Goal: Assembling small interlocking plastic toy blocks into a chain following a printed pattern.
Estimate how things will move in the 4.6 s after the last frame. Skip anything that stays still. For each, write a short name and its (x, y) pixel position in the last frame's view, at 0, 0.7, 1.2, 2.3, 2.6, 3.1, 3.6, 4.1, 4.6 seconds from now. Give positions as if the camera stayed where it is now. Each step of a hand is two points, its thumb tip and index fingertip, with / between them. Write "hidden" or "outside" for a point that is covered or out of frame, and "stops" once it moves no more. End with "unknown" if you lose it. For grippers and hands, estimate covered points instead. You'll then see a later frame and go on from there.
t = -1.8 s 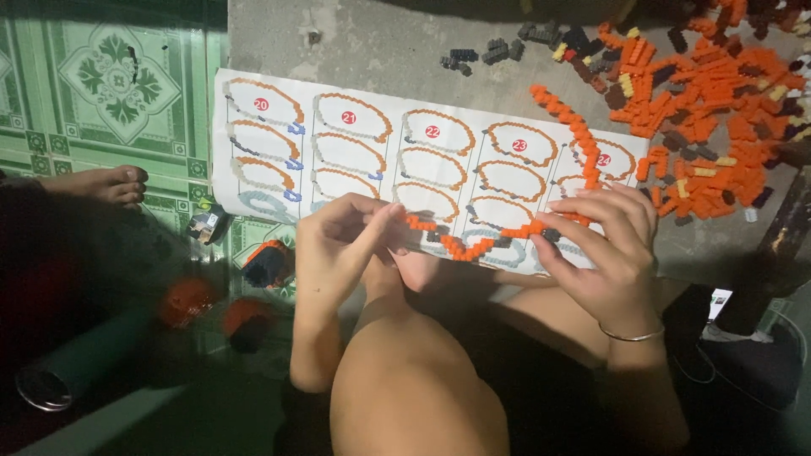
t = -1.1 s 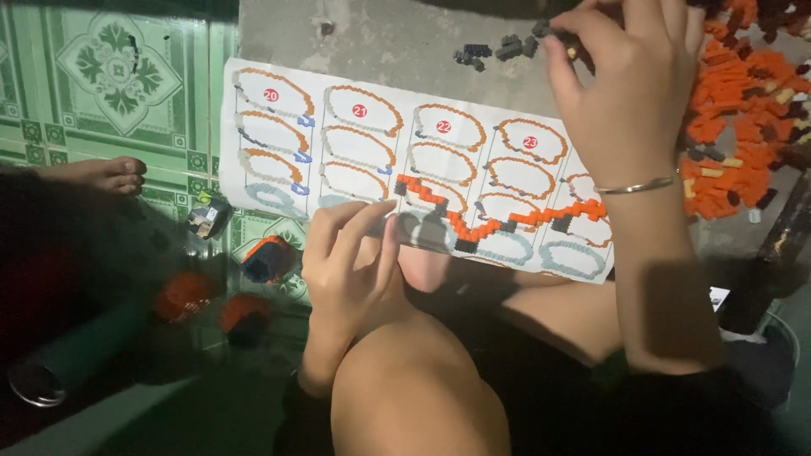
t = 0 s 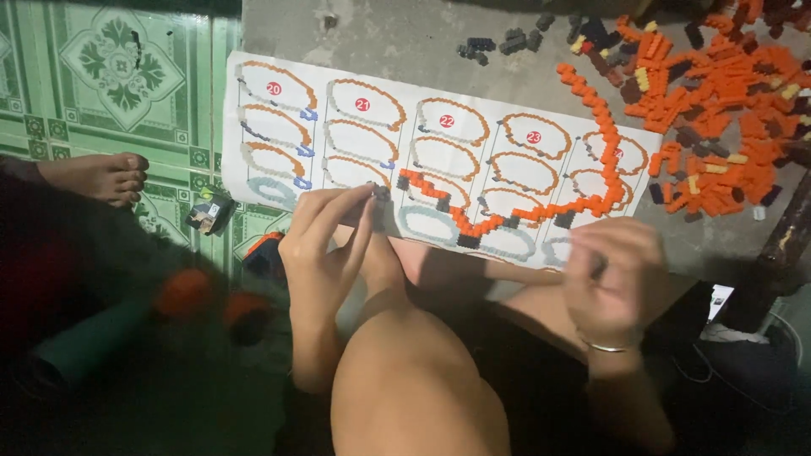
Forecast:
small dark gray block: (379, 193) (354, 185) (362, 188) (397, 185) (399, 187) (397, 187) (398, 186) stops
left hand: (370, 202)/(372, 183) (358, 199)/(346, 178) (349, 199)/(356, 176) (390, 190)/(399, 174) (391, 193)/(401, 177) (392, 194)/(401, 180) (383, 191)/(401, 175) (381, 189)/(408, 175) (383, 193)/(398, 172)
right hand: (578, 236)/(575, 234) (618, 220)/(614, 222) (415, 194)/(422, 164) (417, 186)/(415, 179) (420, 187)/(415, 179) (419, 186)/(414, 178) (420, 184)/(415, 179) (433, 187)/(419, 180) (421, 185)/(416, 180)

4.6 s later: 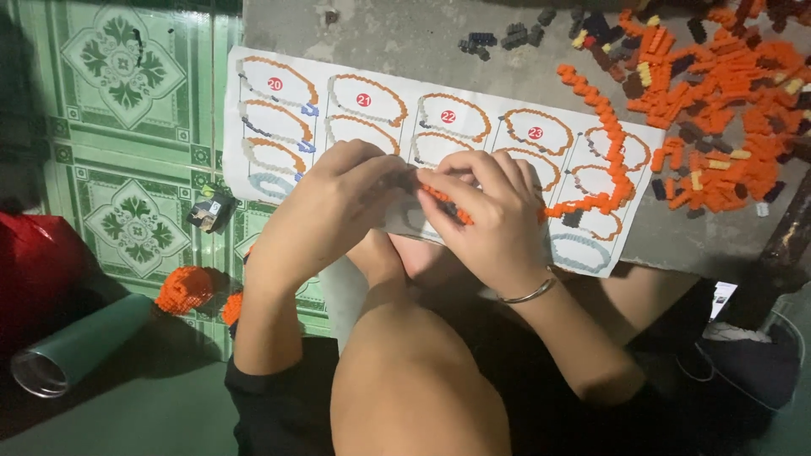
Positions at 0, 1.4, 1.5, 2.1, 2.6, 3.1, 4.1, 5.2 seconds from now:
orange and gray block chain: (579, 205) (580, 206) (580, 207) (581, 207) (582, 206) (581, 206) (581, 207) (604, 191)
left hand: (388, 190)/(404, 170) (399, 194)/(406, 172) (398, 193)/(405, 172) (387, 189)/(405, 171) (391, 195)/(407, 176) (395, 195)/(406, 174) (370, 193)/(396, 192) (384, 199)/(400, 182)
right hand: (427, 182)/(421, 177) (425, 181)/(419, 176) (425, 181)/(419, 176) (425, 183)/(420, 174) (434, 183)/(420, 173) (428, 183)/(421, 175) (437, 186)/(424, 177) (444, 200)/(437, 195)

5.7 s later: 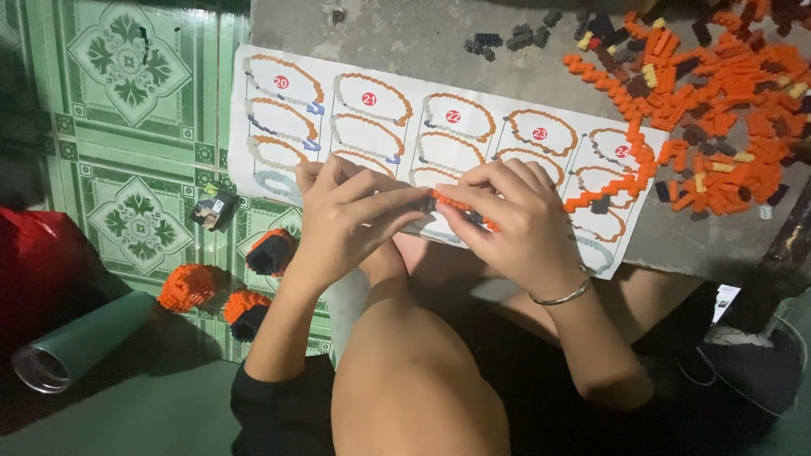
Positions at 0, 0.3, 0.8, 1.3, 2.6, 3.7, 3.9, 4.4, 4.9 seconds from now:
left hand: (423, 209)/(426, 189) (425, 207)/(427, 182) (423, 206)/(429, 184) (424, 204)/(430, 187) (412, 196)/(430, 185) (422, 209)/(428, 184) stops

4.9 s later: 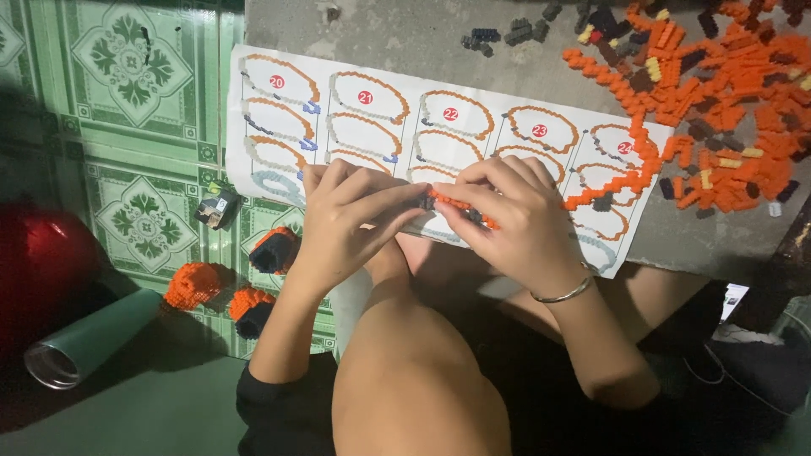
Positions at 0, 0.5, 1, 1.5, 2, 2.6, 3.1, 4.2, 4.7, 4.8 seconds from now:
orange and gray block chain: (607, 190) (606, 190) (606, 190) (606, 190) (606, 189) (609, 192) (608, 192) (596, 211) stops
left hand: (421, 207)/(426, 184) (421, 207)/(426, 185) (422, 206)/(427, 186) (421, 208)/(427, 186) (403, 197)/(424, 186) (422, 202)/(427, 184) (406, 209)/(424, 189) (398, 206)/(431, 189) (404, 217)/(417, 205) (405, 216)/(417, 203)
right hand: (441, 198)/(435, 188) (441, 198)/(437, 188) (440, 196)/(436, 189) (440, 196)/(436, 189) (443, 194)/(436, 189) (439, 194)/(441, 191) (441, 198)/(445, 191) (454, 202)/(443, 195) (449, 204)/(472, 228) (450, 201)/(475, 228)

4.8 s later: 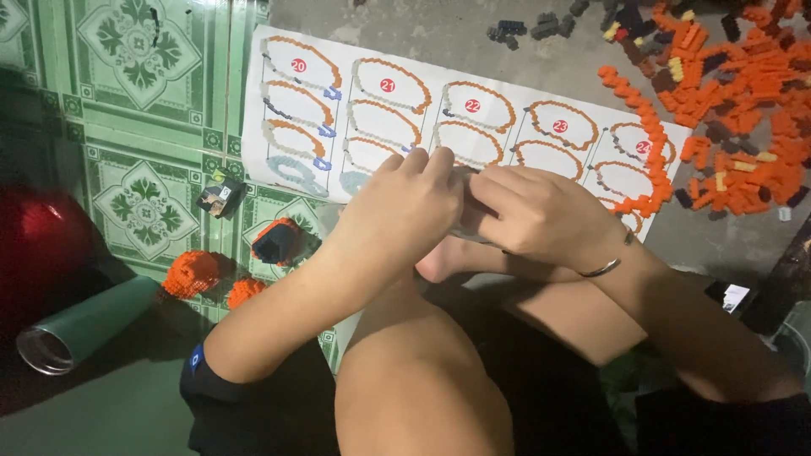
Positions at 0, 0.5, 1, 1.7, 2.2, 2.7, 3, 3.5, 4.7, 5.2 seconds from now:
left hand: (423, 206)/(437, 194) (418, 202)/(437, 185) (435, 196)/(443, 177) (443, 195)/(450, 176) (441, 199)/(450, 180) (428, 197)/(438, 163) (432, 213)/(442, 192) (451, 217)/(446, 203) (423, 216)/(436, 206) (441, 198)/(434, 193)
right hand: (473, 192)/(497, 219) (462, 192)/(489, 208) (462, 193)/(457, 199) (464, 196)/(459, 197) (460, 201)/(456, 199) (474, 210)/(474, 182) (482, 210)/(475, 195) (483, 207)/(475, 196) (459, 178)/(459, 168) (446, 187)/(451, 190)

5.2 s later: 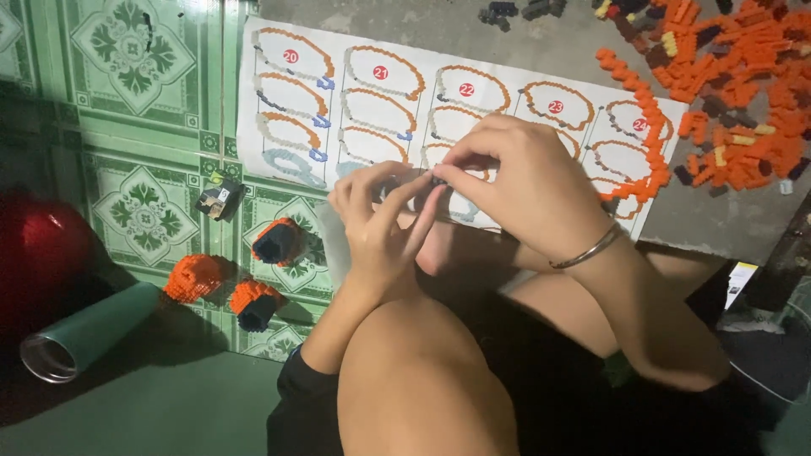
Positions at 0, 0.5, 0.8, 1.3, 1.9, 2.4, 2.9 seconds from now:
orange and gray block chain: (617, 193) (618, 191) (628, 188) (641, 187) (630, 180) (626, 196) (601, 206)
small dark gray block: (437, 180) (437, 178) (437, 176) (441, 176) (436, 172) (434, 169) (429, 157)
right hand: (441, 170)/(447, 173) (440, 163)/(451, 177) (451, 159)/(449, 171) (448, 165)/(449, 169) (450, 152)/(454, 154) (460, 150)/(468, 160) (780, 219)/(786, 252)

